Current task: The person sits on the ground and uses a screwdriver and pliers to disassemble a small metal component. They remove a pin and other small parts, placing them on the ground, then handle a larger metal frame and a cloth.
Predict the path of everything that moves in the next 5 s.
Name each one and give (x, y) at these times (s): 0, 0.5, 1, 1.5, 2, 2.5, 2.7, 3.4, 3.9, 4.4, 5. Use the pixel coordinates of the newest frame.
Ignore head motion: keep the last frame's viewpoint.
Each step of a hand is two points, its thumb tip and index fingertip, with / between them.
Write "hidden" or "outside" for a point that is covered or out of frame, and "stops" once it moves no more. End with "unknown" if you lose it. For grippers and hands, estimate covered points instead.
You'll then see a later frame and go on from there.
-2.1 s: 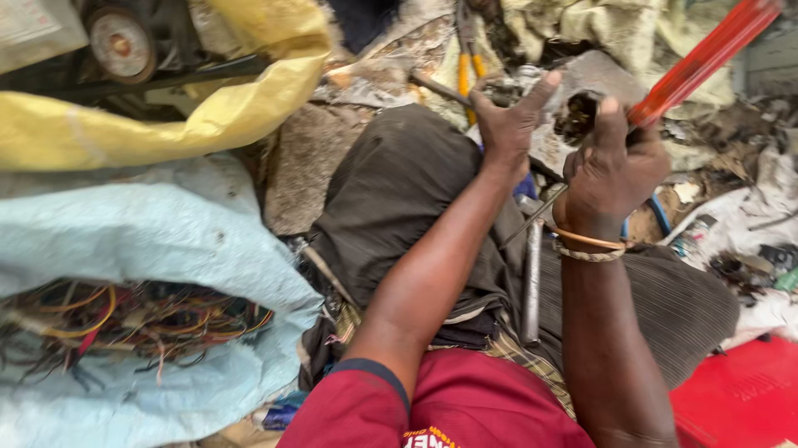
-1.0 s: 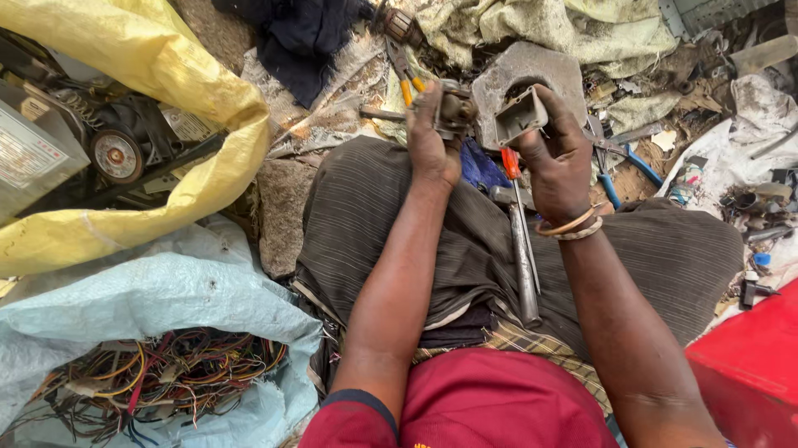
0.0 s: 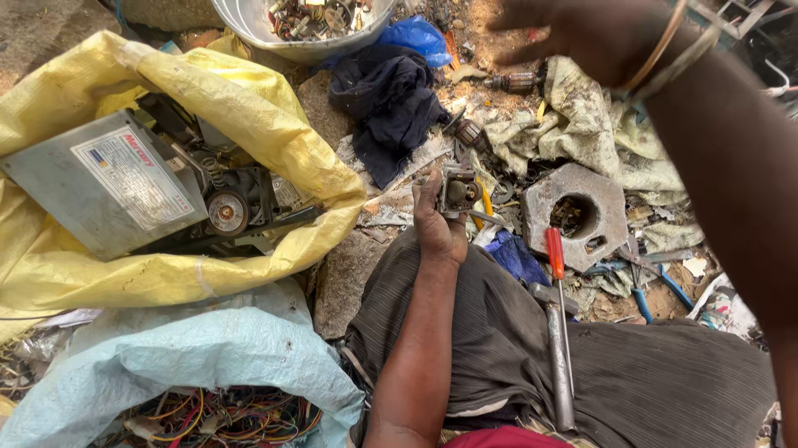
grey metal carburetor body: (455, 192) (508, 212) (522, 236) (518, 230) (513, 228) (508, 214) (508, 211) (494, 208) (488, 210) (494, 209) (477, 210)
red-handled screwdriver: (560, 284) (560, 284) (560, 284) (560, 284) (560, 284) (560, 284) (560, 284) (560, 284) (565, 289) (652, 338) (754, 312)
brown twin carburetor float: (459, 192) (512, 215) (529, 241) (525, 234) (521, 233) (527, 223) (528, 218) (511, 212) (499, 211) (497, 206) (482, 208)
left hand: (429, 177)/(425, 174) (474, 189)/(491, 185) (499, 210)/(516, 209) (496, 204)/(515, 207) (492, 204)/(513, 207) (495, 201)/(496, 203) (500, 204)/(489, 202) (482, 197)/(478, 188) (478, 189)/(472, 184) (473, 193)/(482, 188) (454, 189)/(461, 185)
right hand: (514, 45)/(504, 0) (571, 268)/(568, 258) (538, 271)/(561, 248) (525, 265)/(553, 228) (524, 257)/(553, 237) (539, 245)/(565, 224) (533, 262)/(567, 239) (548, 268)/(564, 247) (539, 284)/(549, 281) (672, 355)/(632, 318) (747, 330)/(754, 324)

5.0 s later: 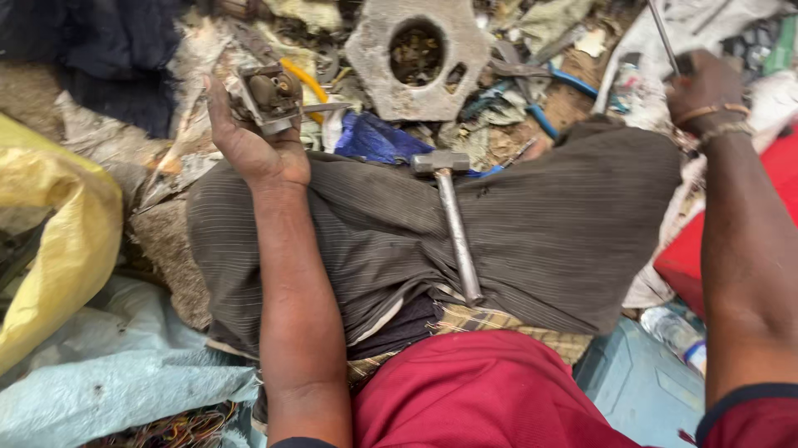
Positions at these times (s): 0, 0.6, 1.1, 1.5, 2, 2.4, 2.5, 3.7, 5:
grey metal carburetor body: (268, 96) (206, 111) (204, 101) (212, 97) (222, 83) (231, 88) (231, 89) (263, 101) (226, 68)
red-handled screwdriver: (671, 56) (621, 76) stops
yellow-handled pliers: (289, 70) (289, 70) (291, 44) (373, 96) (409, 159) (358, 144) (363, 142) (365, 167) (220, 147)
brown twin carburetor float: (273, 90) (212, 103) (202, 94) (211, 90) (250, 83) (269, 89) (267, 90) (266, 97) (229, 69)
left hand: (205, 85)/(231, 72) (143, 111)/(174, 90) (145, 105)/(177, 78) (149, 104)/(183, 78) (183, 77)/(201, 84) (202, 80)/(214, 81) (196, 84)/(208, 84) (209, 85)/(247, 78) (182, 88)/(210, 66)
right hand: (670, 81)/(676, 70) (328, 81)/(338, 69) (283, 46)/(294, 32) (390, 79)/(375, 40) (385, 172)/(380, 152) (374, 163)/(365, 134) (376, 164)/(367, 135) (359, 194)/(351, 176) (222, 179)/(170, 146)

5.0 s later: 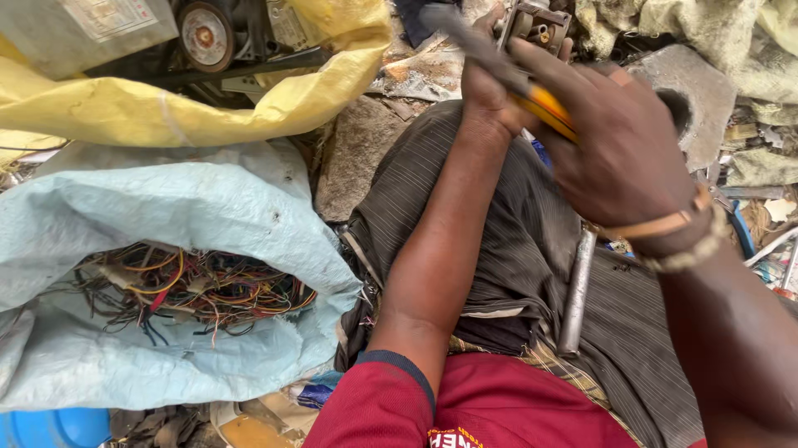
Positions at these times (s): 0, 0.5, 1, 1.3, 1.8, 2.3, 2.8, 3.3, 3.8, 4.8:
grey metal carburetor body: (536, 27) (560, 55) (604, 135) (548, 89) (478, 58) (537, 77) (562, 112) (574, 95) (545, 74) (497, 56)
yellow-handled pliers: (524, 90) (601, 192) (583, 207) stops
brown twin carburetor float: (539, 30) (572, 60) (614, 170) (648, 167) (577, 61) hidden hidden hidden hidden hidden
left hand: (485, 18)/(524, 17) (519, 25)/(544, 9) (629, 115)/(608, 92) (534, 54)/(532, 54) (443, 41)/(445, 28) (496, 37)/(544, 37) (534, 80)/(548, 74) (575, 68)/(562, 72) (538, 27)/(540, 35) (501, 7)/(515, 4)
right hand: (548, 120)/(540, 64) (603, 203)/(605, 190) (643, 159)/(614, 131) (659, 190)/(667, 134) (568, 73)/(581, 58) (607, 124)/(605, 112) (673, 154)/(673, 154) (576, 241)/(590, 227) (783, 273)/outside (699, 356)/(722, 354)

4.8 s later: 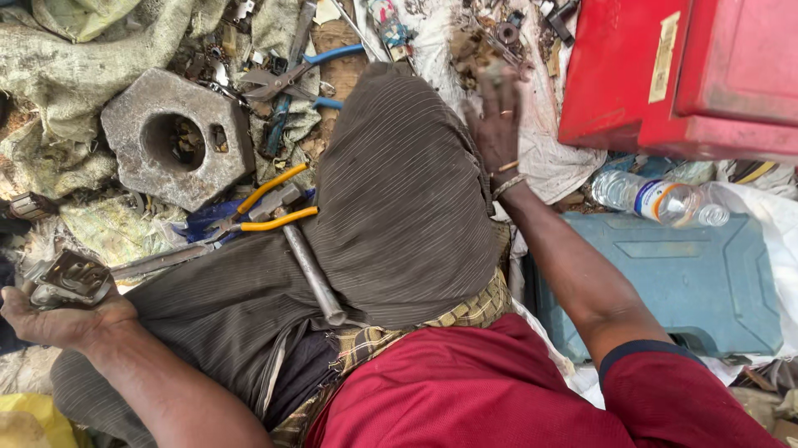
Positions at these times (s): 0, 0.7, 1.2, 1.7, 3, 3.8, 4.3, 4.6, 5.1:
grey metal carburetor body: (72, 281) (76, 292) (93, 279) (106, 267) (112, 246) (114, 243) (120, 242) (115, 243) (124, 245)
yellow-handled screwdriver: hidden hidden hidden hidden (212, 274) (205, 272) (195, 272) (221, 260) (218, 255)
left hand: (9, 297)/(28, 267) (13, 298)/(24, 272) (37, 283)/(51, 254) (34, 283)/(67, 256) (68, 262)/(94, 234) (76, 262)/(101, 238) (84, 260)/(108, 239) (75, 255)/(114, 242) (91, 256)/(118, 246)
right hand: (462, 115)/(458, 100) (408, 121)/(416, 104) (438, 137)/(449, 137) (457, 145)/(470, 134) (256, 283)/(244, 269) (251, 273)/(231, 258) (244, 275)/(228, 260) (248, 256)/(256, 247) (252, 255)/(248, 242)

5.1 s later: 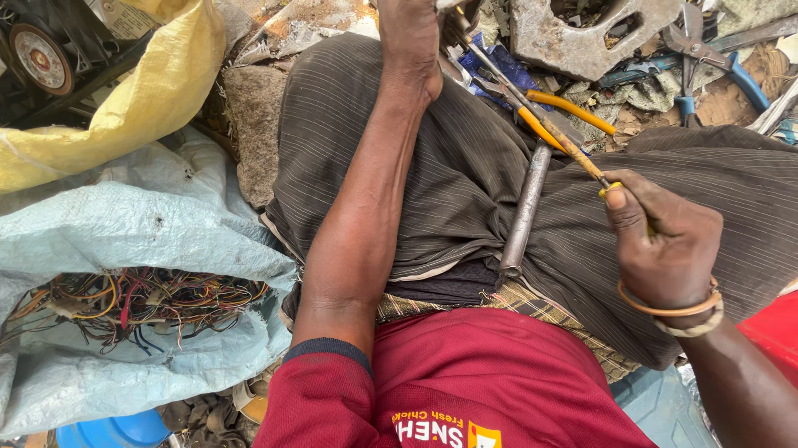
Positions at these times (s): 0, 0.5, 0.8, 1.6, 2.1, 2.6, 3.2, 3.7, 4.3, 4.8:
grey metal carburetor body: (454, 12) (448, 12) (453, 13) (439, 25) (434, 24) (427, 14) (419, 2) outside outside outside
yellow-handled pliers: (536, 107) (536, 107) (536, 107) (536, 107) (536, 107) (536, 107) (536, 107) (581, 107) (512, 151) (508, 150)
yellow-handled screwdriver: (579, 154) (581, 157) (576, 156) (586, 163) (569, 155) (605, 149) (493, 129) (483, 93) stops
left hand: outside/(444, 4) outside outside/(437, 2) outside outside/(416, 6) unknown
right hand: (607, 192)/(609, 175) (621, 193)/(601, 174) (616, 187)/(586, 175) (627, 180)/(597, 172) (613, 182)/(583, 172) (615, 179)/(602, 146) (521, 148)/(518, 121) (579, 123)/(596, 112) (509, 187)/(489, 139) (506, 174)/(487, 141)

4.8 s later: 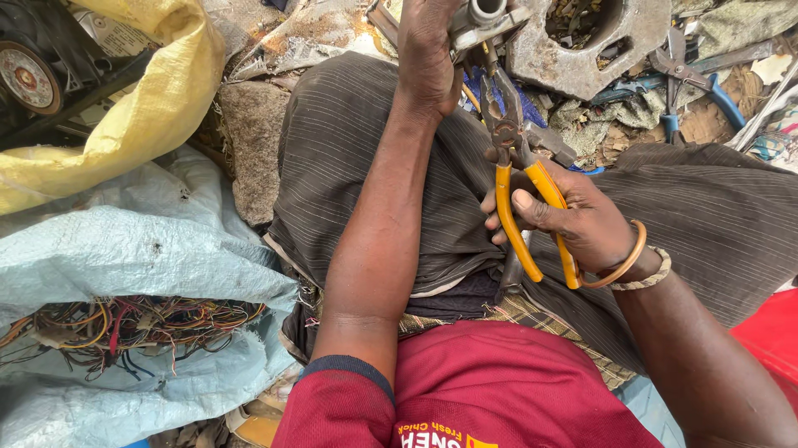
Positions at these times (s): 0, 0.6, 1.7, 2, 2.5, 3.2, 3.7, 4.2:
grey metal carburetor body: (481, 20) (502, 36) (554, 30) (555, 36) (548, 35) (558, 50) (570, 50) (537, 53)
yellow-handled pliers: (515, 169) (512, 176) (573, 138) (578, 129) (577, 118) (596, 120) (620, 124) (593, 114)
left hand: outside (493, 3)/(503, 33) (554, 55)/outside (542, 54)/(542, 21) (534, 53)/(535, 27) (584, 109)/outside (533, 116)/outside (561, 99)/(527, 9)
right hand: (516, 194)/(493, 160) (502, 204)/(486, 188) (553, 155)/(568, 114) (554, 142)/(585, 97) (550, 133)/(576, 84) (566, 123)/(572, 130) (596, 115)/(610, 120) (571, 125)/(575, 115)

